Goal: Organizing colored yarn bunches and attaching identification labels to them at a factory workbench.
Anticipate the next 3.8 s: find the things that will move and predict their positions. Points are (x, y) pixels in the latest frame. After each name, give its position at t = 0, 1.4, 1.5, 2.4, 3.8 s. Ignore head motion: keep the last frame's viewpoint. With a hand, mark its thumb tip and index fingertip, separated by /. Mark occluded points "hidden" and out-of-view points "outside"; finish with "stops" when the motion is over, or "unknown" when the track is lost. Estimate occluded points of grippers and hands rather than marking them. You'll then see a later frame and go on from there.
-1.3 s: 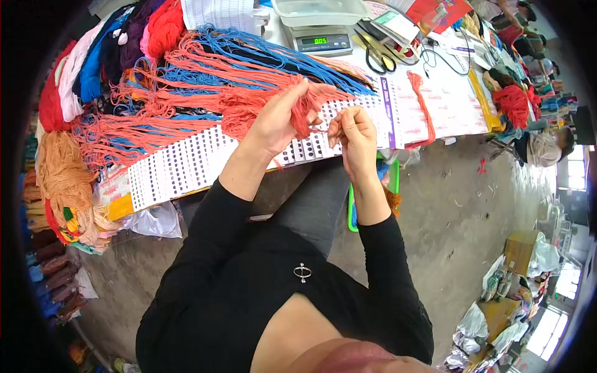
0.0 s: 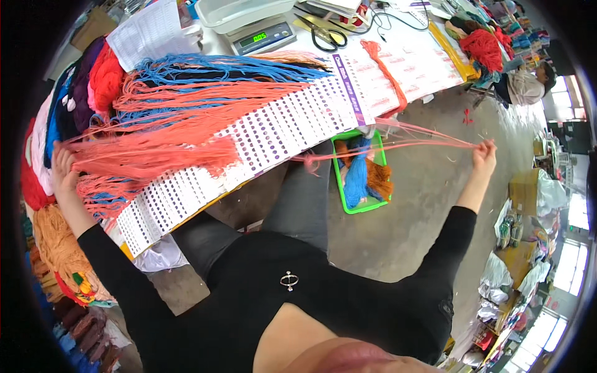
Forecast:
large coral yarn bunch: (149, 155) (234, 112) (231, 112) (187, 130) (205, 130)
coral yarn strands: (401, 142) (382, 101) (377, 101) (250, 89) hidden
left hand: (67, 145)/(70, 135) (323, 82)/(324, 87) (316, 78)/(314, 83) (152, 82)/(156, 81) (238, 81)/(275, 80)
right hand: (504, 152)/(500, 149) (327, 81)/(330, 83) (327, 82)/(332, 82) (325, 88)/(330, 80) (297, 104)/(294, 110)

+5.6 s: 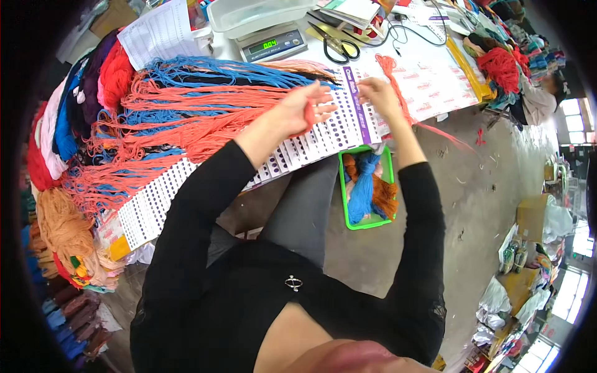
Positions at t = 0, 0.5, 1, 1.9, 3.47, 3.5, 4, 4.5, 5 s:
large coral yarn bunch: (233, 126) (252, 110) (231, 118) (187, 134) (198, 140) (197, 142) (215, 142) stops
coral yarn strands: (434, 131) (392, 116) (326, 93) (263, 89) hidden hidden hidden hidden hidden
left hand: (317, 80)/(329, 89) (340, 92)/(342, 94) (326, 76)/(328, 78) (142, 81)/(145, 81) (233, 105)/(267, 101) (229, 105)/(265, 100) (203, 108)/(239, 98) (209, 111)/(245, 100) (205, 110)/(239, 98)
right hand: (363, 87)/(362, 85) (344, 91)/(344, 93) (343, 95)/(347, 96) (348, 98)/(351, 92) (248, 126)/(249, 129) (249, 125)/(250, 129) (272, 120)/(269, 127) (262, 132)/(262, 141) (268, 128)/(267, 137)

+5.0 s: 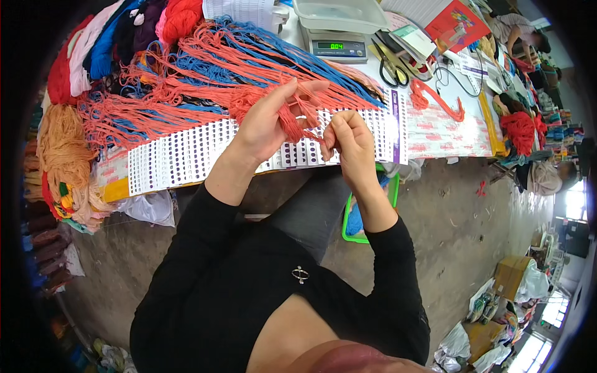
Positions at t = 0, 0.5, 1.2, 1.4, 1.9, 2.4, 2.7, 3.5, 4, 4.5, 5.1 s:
large coral yarn bunch: (280, 112) (267, 103) (267, 99) (262, 116) (235, 102) (299, 99) (309, 96) (340, 98) (302, 104) (275, 97) (337, 184)
coral yarn strands: hidden (310, 133) (325, 129) (415, 133) (459, 204) (419, 150) (415, 146) (388, 89) (356, 86) hidden hidden
left hand: (290, 79)/(321, 82) (292, 79)/(324, 86) (291, 77)/(316, 107) (201, 63)/(213, 63) (175, 29)/(204, 11) (381, 99)/(380, 112) (390, 113)/(390, 113) (386, 63)/(391, 68) (314, 54)/(318, 56) (275, 48)/(291, 37) (341, 187)/(338, 201)
right hand: (338, 117)/(333, 125) (342, 117)/(333, 121) (359, 124)/(355, 124) (475, 151)/(474, 142) (524, 195)/(524, 191) (390, 113)/(389, 113) (393, 111)/(392, 111) (390, 114)/(392, 114) (385, 116)/(391, 111) (386, 92)/(378, 88) (363, 189)/(358, 178)

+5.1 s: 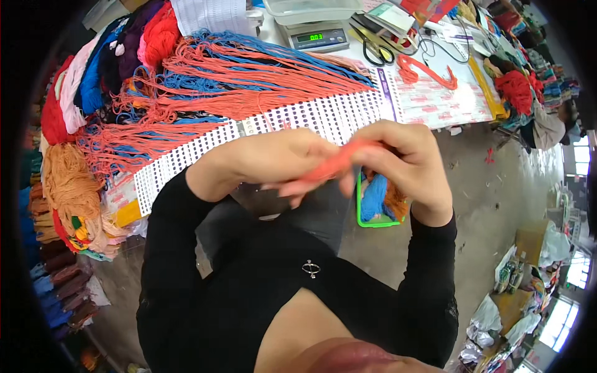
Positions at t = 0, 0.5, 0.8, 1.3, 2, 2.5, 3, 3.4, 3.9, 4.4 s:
large coral yarn bunch: (331, 166) (305, 141) (296, 196) (307, 184) (304, 149) (312, 147) (311, 183) (300, 202) (322, 188) (374, 218)
thin knotted coral yarn bunch: (426, 70) (426, 70) (426, 70) (426, 70) (426, 70) (426, 70) (426, 70) (430, 71) (421, 192) (349, 201)
left hand: (334, 168)/(336, 184) (286, 146)/(321, 124) (281, 230)/(288, 229) (286, 168)/(297, 162) (250, 98)/(234, 84) (190, 70)/(186, 74) (298, 174)/(306, 171) (303, 203)/(317, 194) (331, 192)/(340, 180) (358, 250)/(381, 246)
right hand: (358, 167)/(351, 157) (326, 174)/(323, 163) (313, 206)/(312, 194) (301, 210)/(296, 186) (310, 161)/(310, 143) (315, 160)/(315, 142) (351, 167)/(346, 156) (414, 84)/(416, 79) (396, 202)/(398, 198) (390, 208)/(385, 202)

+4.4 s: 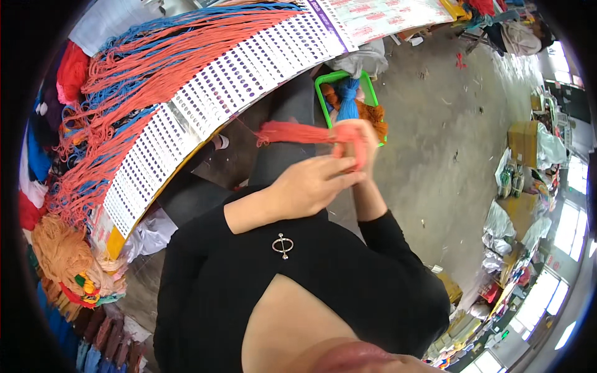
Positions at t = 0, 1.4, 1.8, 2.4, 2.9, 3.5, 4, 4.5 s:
large coral yarn bunch: (347, 145) (355, 124) stops
thin knotted coral yarn bunch: (308, 133) (353, 124) hidden hidden hidden hidden hidden hidden
orange yarn bunch: hidden hidden hidden hidden (50, 283) (78, 349) (144, 279) (149, 281)
left hand: (334, 185)/(358, 173) (237, 175)/(240, 160) (129, 195)/(125, 186) (42, 262)/(44, 268) unknown
right hand: (358, 128)/(350, 123) (347, 82)/(344, 80) (288, 120)/(286, 118) (290, 116)/(293, 115) (282, 116)/(285, 115) (166, 204)/(160, 204) (131, 217)/(124, 217) (140, 233)/(139, 228)

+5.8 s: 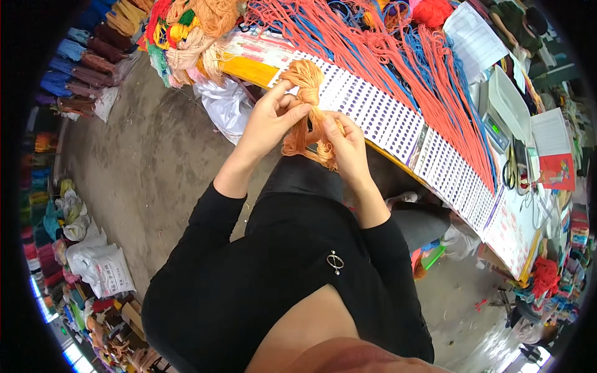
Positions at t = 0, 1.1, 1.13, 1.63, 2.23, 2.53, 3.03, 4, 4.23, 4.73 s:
orange yarn bunch: (306, 112) (319, 123) (319, 123) (329, 125) (326, 132) (324, 128) (320, 134) (316, 155) (309, 136) (280, 116)
left hand: (305, 104)/(305, 83) (307, 108)/(314, 90) (307, 108)/(314, 89) (318, 122)/(325, 99) (317, 128)/(327, 99) (310, 121)/(315, 97) (314, 114)/(319, 103) (312, 123)/(328, 113) (266, 104)/(272, 116) (110, 39)/(146, 8)
right hand: (326, 120)/(320, 119) (339, 119)/(332, 120) (339, 118)/(332, 119) (334, 122)/(343, 108) (329, 138)/(333, 121) (329, 138)/(334, 127) (333, 137)/(332, 128) (334, 135)/(315, 137) (338, 145)/(329, 143) (339, 133)/(330, 141)

